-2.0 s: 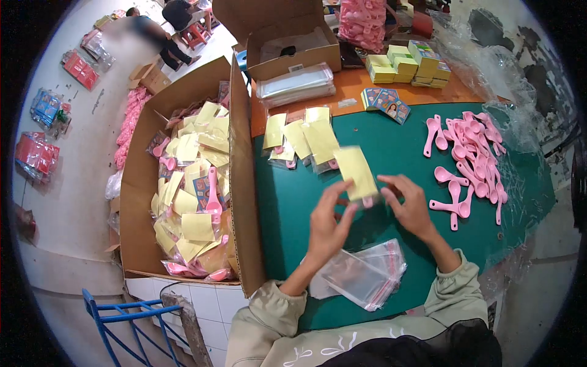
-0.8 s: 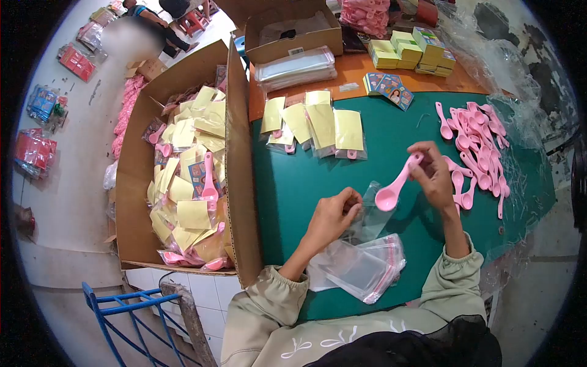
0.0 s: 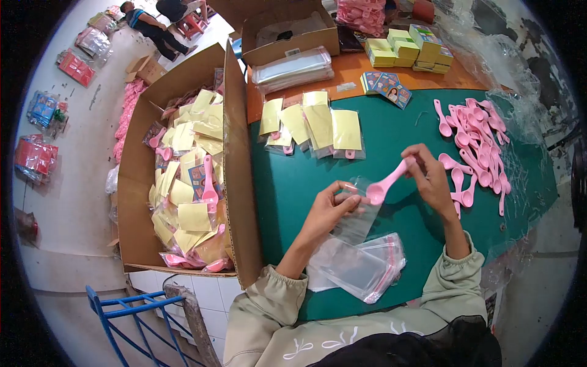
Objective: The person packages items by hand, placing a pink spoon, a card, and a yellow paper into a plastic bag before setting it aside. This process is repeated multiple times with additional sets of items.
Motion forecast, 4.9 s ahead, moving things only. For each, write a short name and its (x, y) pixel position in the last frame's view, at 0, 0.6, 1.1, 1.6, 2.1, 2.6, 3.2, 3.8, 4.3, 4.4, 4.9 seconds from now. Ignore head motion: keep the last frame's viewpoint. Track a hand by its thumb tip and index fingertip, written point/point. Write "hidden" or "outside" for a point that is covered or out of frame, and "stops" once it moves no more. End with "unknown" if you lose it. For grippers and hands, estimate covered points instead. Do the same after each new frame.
packet with yellow card and pink spoon: (346, 133) (346, 133) (346, 133) (346, 133) (346, 133) (346, 133) (346, 133) (346, 133) (348, 131) (350, 123) (345, 105)
packet with yellow card and pink spoon: (319, 128) (319, 128) (319, 128) (319, 128) (319, 128) (319, 128) (319, 128) (319, 128) (317, 122) (315, 119) (298, 99)
pink plastic spoon: (389, 182) (387, 185) (376, 202) (347, 210) (343, 211) (351, 221) (345, 226) (360, 226) (404, 179) (405, 175) (393, 184)
clear plastic bag: (358, 211) (366, 209) (371, 205) (358, 200) (355, 199) (362, 211) (355, 213) (373, 215) (413, 176) (413, 174) (405, 172)
picture card with yellow back: (393, 91) (393, 91) (393, 91) (391, 88) (396, 147) (392, 193) (398, 184) (387, 197) (413, 163) (415, 162) (405, 161)
clear plastic bag: (354, 218) (358, 224) (344, 238) stops
left hand: (357, 197)/(354, 195) (367, 207)/(366, 194) (368, 186)/(376, 181) (344, 182)/(361, 182) (343, 181)/(360, 182) (360, 197)/(366, 198) (355, 184)/(368, 195) (373, 195)/(379, 177) (357, 174)/(345, 158) (356, 163)/(340, 143) (350, 145)/(359, 137)
right hand: (406, 163)/(406, 157) (410, 166)/(418, 159) (395, 175)/(402, 168) (393, 90)/(399, 82) (418, 140)/(408, 121) (425, 185)/(409, 170) (430, 179)/(412, 164) (408, 195)/(396, 177) (433, 165)/(445, 159) (436, 165)/(447, 157) (421, 161)/(430, 153)

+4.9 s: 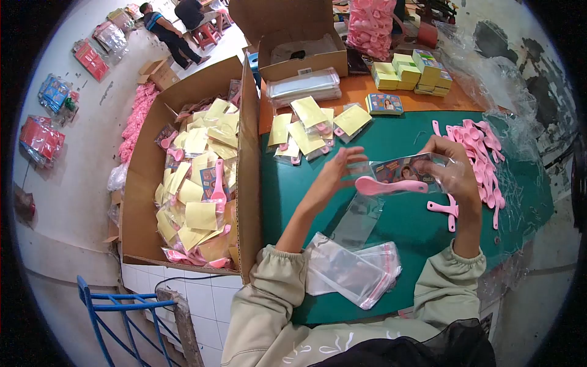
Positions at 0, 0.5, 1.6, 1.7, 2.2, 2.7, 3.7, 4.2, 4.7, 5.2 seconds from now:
pink plastic spoon: (390, 187) (375, 196) (362, 186) (363, 186) (367, 190) (372, 194) (378, 199) (376, 201) (336, 157) (336, 157)
clear plastic bag: (400, 175) (382, 188) (356, 173) (357, 173) (355, 180) (362, 188) (363, 182) (363, 182) (320, 143) (320, 143)
picture card with yellow back: (402, 171) (382, 183) (357, 162) (358, 165) (355, 176) (358, 173) (362, 178) (362, 179) (319, 140) (319, 140)
pink plastic spoon: (446, 180) (446, 180) (446, 180) (446, 180) (446, 180) (446, 180) (446, 180) (446, 180) (442, 177) (454, 167)
left hand: (354, 156)/(361, 150) (350, 193)/(354, 185) (340, 196)/(351, 211) (345, 201)/(355, 212) (346, 203)/(359, 215) (350, 203)/(367, 210) (358, 209)/(353, 207) (356, 205)/(350, 194) (334, 189)/(319, 167) (353, 211)/(356, 197)
right hand: (415, 170)/(424, 163) (395, 187)/(398, 183) (358, 209)/(359, 200) (356, 210)/(356, 201) (353, 224)/(355, 217) (491, 164)/(493, 158) (383, 196)/(384, 197) (381, 194)/(380, 190) (445, 179)/(447, 168) (464, 178)/(462, 170)

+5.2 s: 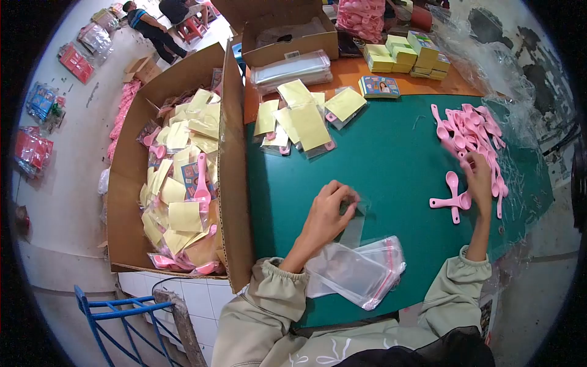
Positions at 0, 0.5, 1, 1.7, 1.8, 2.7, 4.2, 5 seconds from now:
pink plastic spoon: (457, 153) (415, 171) (387, 198) (388, 197) (387, 198) (391, 196) (378, 212) (372, 209)
clear plastic bag: (354, 220) (367, 214) (370, 219) (368, 223) (369, 225) (373, 218) (372, 216) (376, 207)
left hand: (351, 204)/(354, 189) (362, 213)/(362, 195) (369, 216)/(368, 198) (369, 219)/(370, 201) (367, 221)/(367, 205) (367, 218)/(364, 196) (366, 202)/(370, 198) (365, 204)/(369, 208)
right hand: (467, 165)/(466, 157) (441, 157)/(445, 148) (411, 175)/(419, 174) (411, 176)/(419, 177) (413, 176)/(421, 177) (417, 176)/(425, 176) (398, 190)/(406, 188) (408, 180)/(400, 177)

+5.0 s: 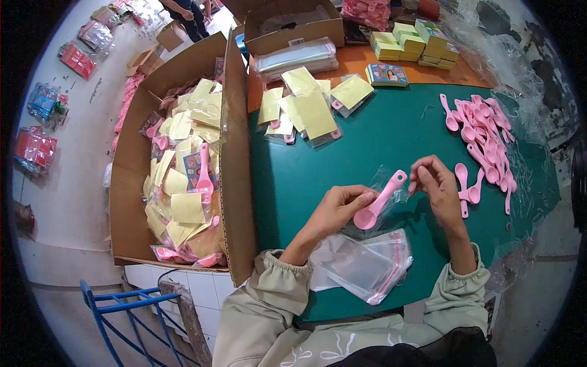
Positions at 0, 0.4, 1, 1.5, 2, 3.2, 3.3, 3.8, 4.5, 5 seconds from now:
pink plastic spoon: (380, 201) (379, 202) (363, 180) (359, 212) (364, 200) (370, 200) (370, 200) (375, 221) (385, 204) (368, 192)
clear plastic bag: (383, 199) (383, 200) (364, 183) (364, 222) (373, 200) (376, 195) (376, 198) (380, 211) (393, 195) (380, 191)
picture card with yellow back: (387, 74) (387, 74) (387, 74) (383, 71) (380, 139) (414, 196) (405, 207) (383, 218) (378, 198) (366, 194)
left hand: (373, 195)/(376, 199) (372, 198)/(375, 197) (349, 182)/(366, 183) (345, 200)/(370, 192) (357, 187)/(370, 187) (365, 180)/(376, 184) (364, 179)/(375, 185) (379, 200)/(373, 162) (363, 200)/(353, 159) (355, 189)/(347, 163)
right hand: (418, 171)/(409, 168) (401, 193)/(399, 192) (490, 143)/(495, 137) (395, 70)/(406, 73) (420, 125)/(414, 110) (435, 160)/(431, 148) (429, 166)/(424, 155) (396, 205)/(390, 191) (399, 192)/(407, 190) (408, 201)/(392, 192)

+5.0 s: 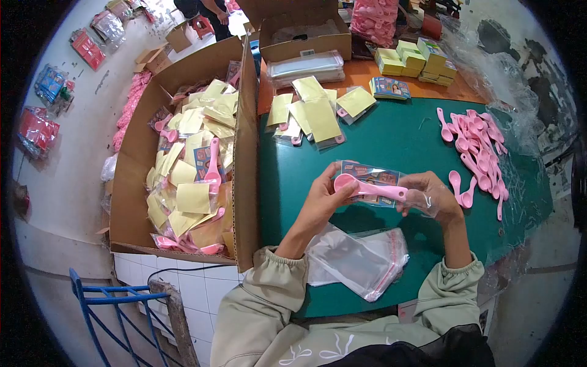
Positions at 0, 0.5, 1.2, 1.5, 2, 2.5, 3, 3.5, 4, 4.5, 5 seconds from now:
pink plastic spoon: (370, 188) (371, 189) (374, 191) (375, 191) (374, 193) (377, 191) (374, 193) (375, 193) (346, 146) stops
clear plastic bag: (381, 187) (369, 171) (367, 176) (369, 184) (369, 181) (367, 172) (365, 172) (365, 172) (341, 125) stops
picture card with yellow back: (371, 181) (369, 160) (367, 171) (366, 167) (365, 168) (367, 166) (365, 166) (366, 167) (342, 121) stops
pink plastic spoon: (462, 199) (462, 199) (462, 199) (462, 199) (462, 199) (462, 199) (462, 199) (462, 199) (452, 199) (449, 180) (411, 224)
clear plastic bag: hidden hidden hidden hidden hidden (358, 264) (358, 264) (358, 264) (363, 264) (363, 251) (364, 236)
left hand: (358, 184)/(351, 162) (354, 200)/(349, 178) (361, 199)/(361, 179) (355, 199)/(362, 187) (361, 196)/(369, 192) (360, 202)/(357, 196) (358, 195)/(351, 192) (355, 194)/(355, 175) (373, 260)/(383, 240) (375, 237)/(373, 229) (374, 221)/(375, 214)
right hand: (406, 196)/(391, 189) (379, 207)/(376, 190) (366, 229)/(369, 221) (452, 209)/(453, 203) (400, 209)/(404, 180) (386, 196)/(388, 191) (383, 189)/(385, 188) (383, 191)/(380, 175) (442, 200)/(438, 184) (446, 180)/(445, 166) (407, 202)/(409, 193)

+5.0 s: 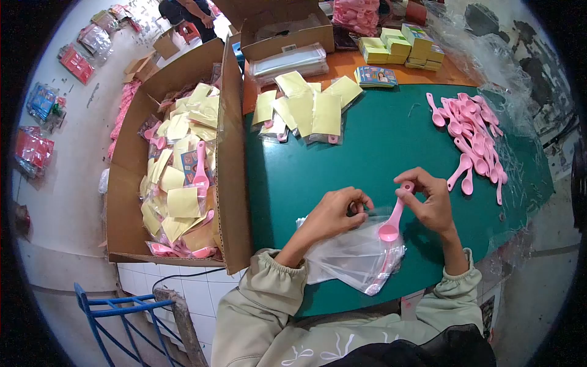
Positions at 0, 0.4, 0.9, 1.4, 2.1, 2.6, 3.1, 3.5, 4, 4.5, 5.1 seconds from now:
pink plastic spoon: (395, 215) (399, 187) (399, 185) (399, 195) (336, 199) (336, 203) (345, 216) (353, 213) (366, 222) (370, 199) hidden
clear plastic bag: (358, 229) (352, 203) (373, 207) (383, 206) (356, 174) (357, 175) (365, 192) (372, 196) (375, 208) (372, 191) (367, 170)
picture card with yellow back: (377, 75) (377, 75) (377, 75) (377, 75) (377, 75) (379, 73) (399, 161) (397, 180) (385, 202) (372, 185) (362, 163)
left hand: (365, 214)/(366, 206) (359, 189)/(357, 186) (370, 200)/(373, 192) (374, 200)/(382, 201) (331, 166)/(351, 171) (335, 170)/(353, 172) (355, 182)/(369, 187) (366, 187)/(370, 191) (378, 201)/(380, 192) (354, 206)/(345, 159) (342, 187)/(339, 170)
right hand: (399, 191)/(400, 182) (418, 166)/(418, 163) (423, 169)/(434, 165) (424, 169)/(432, 169) (383, 69)/(363, 89) (396, 69)/(398, 67) (426, 151)/(428, 145) (421, 169)/(424, 163) (396, 206)/(401, 193) (401, 191)/(407, 188) (380, 202)/(375, 184)

